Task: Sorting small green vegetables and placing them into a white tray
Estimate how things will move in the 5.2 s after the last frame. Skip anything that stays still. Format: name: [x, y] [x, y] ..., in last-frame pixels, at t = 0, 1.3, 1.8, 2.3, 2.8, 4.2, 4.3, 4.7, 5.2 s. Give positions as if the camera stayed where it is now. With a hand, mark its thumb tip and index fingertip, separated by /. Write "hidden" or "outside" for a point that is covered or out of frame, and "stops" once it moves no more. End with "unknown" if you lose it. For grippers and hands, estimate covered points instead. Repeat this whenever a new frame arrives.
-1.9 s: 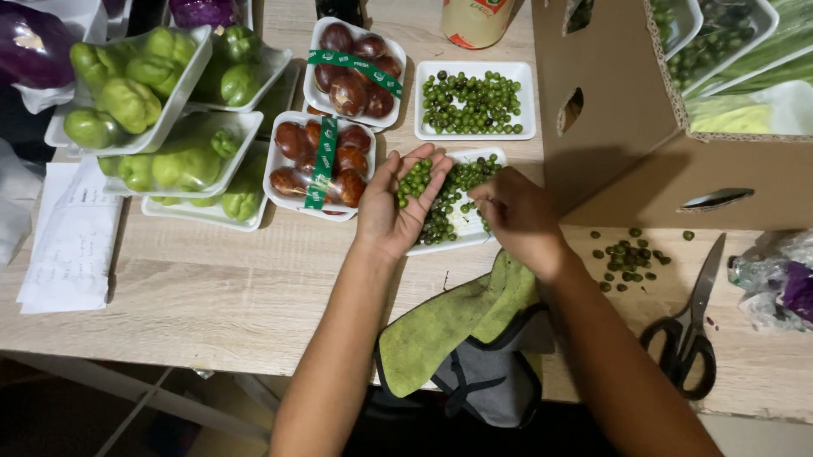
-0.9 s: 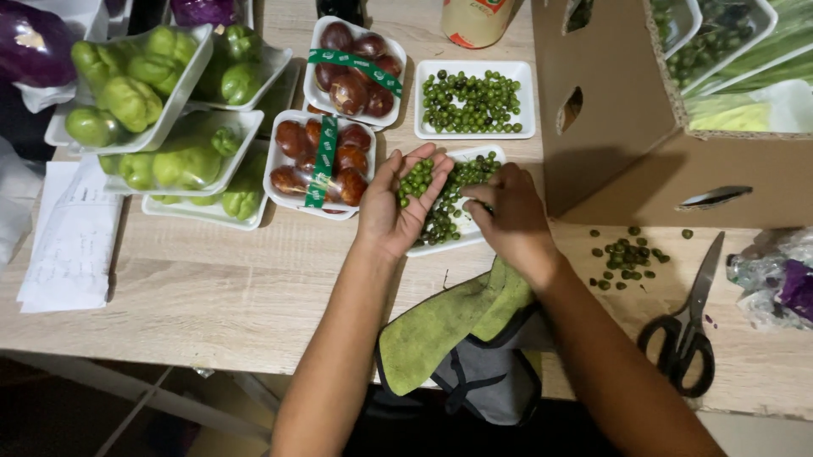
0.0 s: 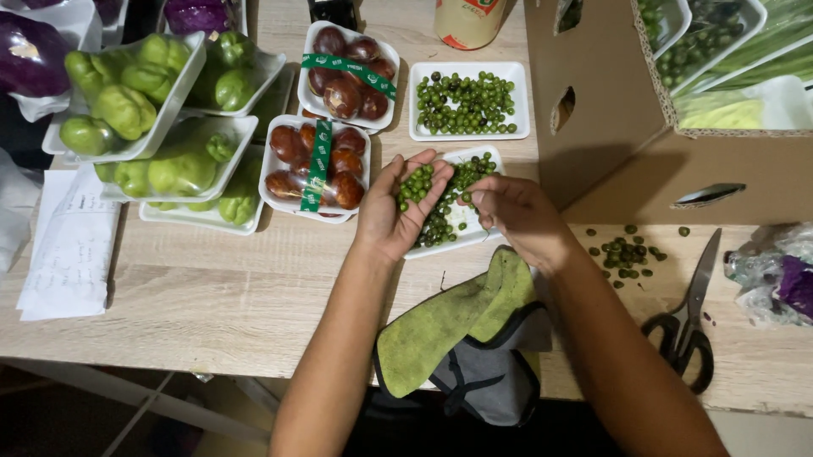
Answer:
right hand: [476, 197]/[467, 196] [505, 179]/[488, 182] [476, 213]/[457, 211] [479, 206]/[472, 200] [478, 201]/[473, 187] [484, 207]/[463, 195] [480, 207]/[456, 195] [467, 213]/[444, 213] [450, 219]/[444, 211]

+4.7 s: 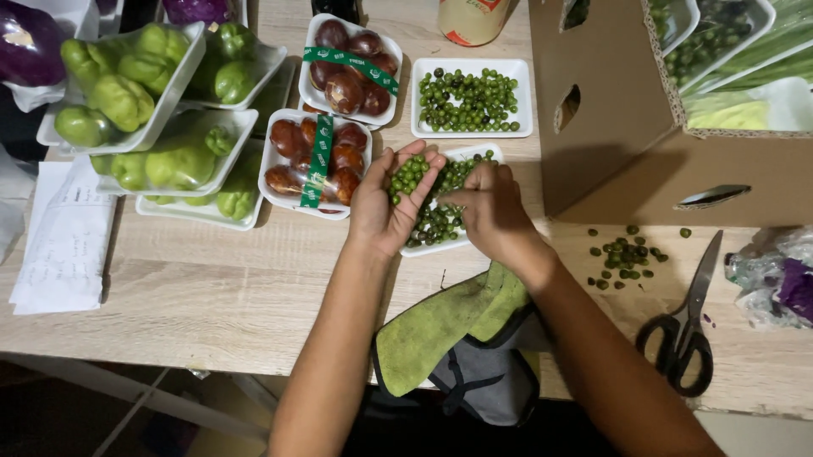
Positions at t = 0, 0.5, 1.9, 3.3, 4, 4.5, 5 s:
handful of small green vegetables: [408, 176] [408, 177] [410, 178] [415, 183] [442, 200] [431, 191] [432, 192]
left hand: [391, 151]/[421, 145] [391, 151]/[422, 144] [393, 152]/[425, 146] [399, 154]/[432, 151] [433, 170]/[466, 174] [419, 159]/[454, 161] [419, 158]/[455, 161]
right hand: [468, 211]/[445, 211] [451, 217]/[445, 209] [445, 207]/[449, 199] [469, 190]/[466, 175] [462, 186]/[462, 178] [481, 184]/[482, 172] [488, 183]/[485, 167]

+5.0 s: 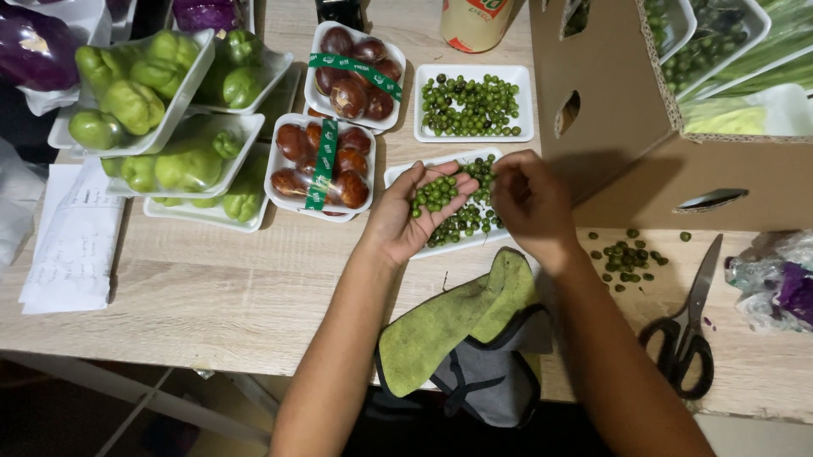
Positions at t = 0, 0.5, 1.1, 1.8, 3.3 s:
handful of small green vegetables: [434, 196] [436, 197] [449, 203] [465, 211] [477, 211]
green and grey cloth: [462, 333] [465, 333] [465, 280] [481, 280] [508, 310]
left hand: [422, 162]/[457, 165] [428, 166]/[460, 167] [449, 177]/[468, 197] [443, 182]/[481, 178] [456, 192]/[480, 175]
right hand: [490, 187]/[486, 172] [501, 278]/[499, 272] [459, 212]/[461, 199] [513, 218]/[510, 206] [515, 252]/[519, 251]

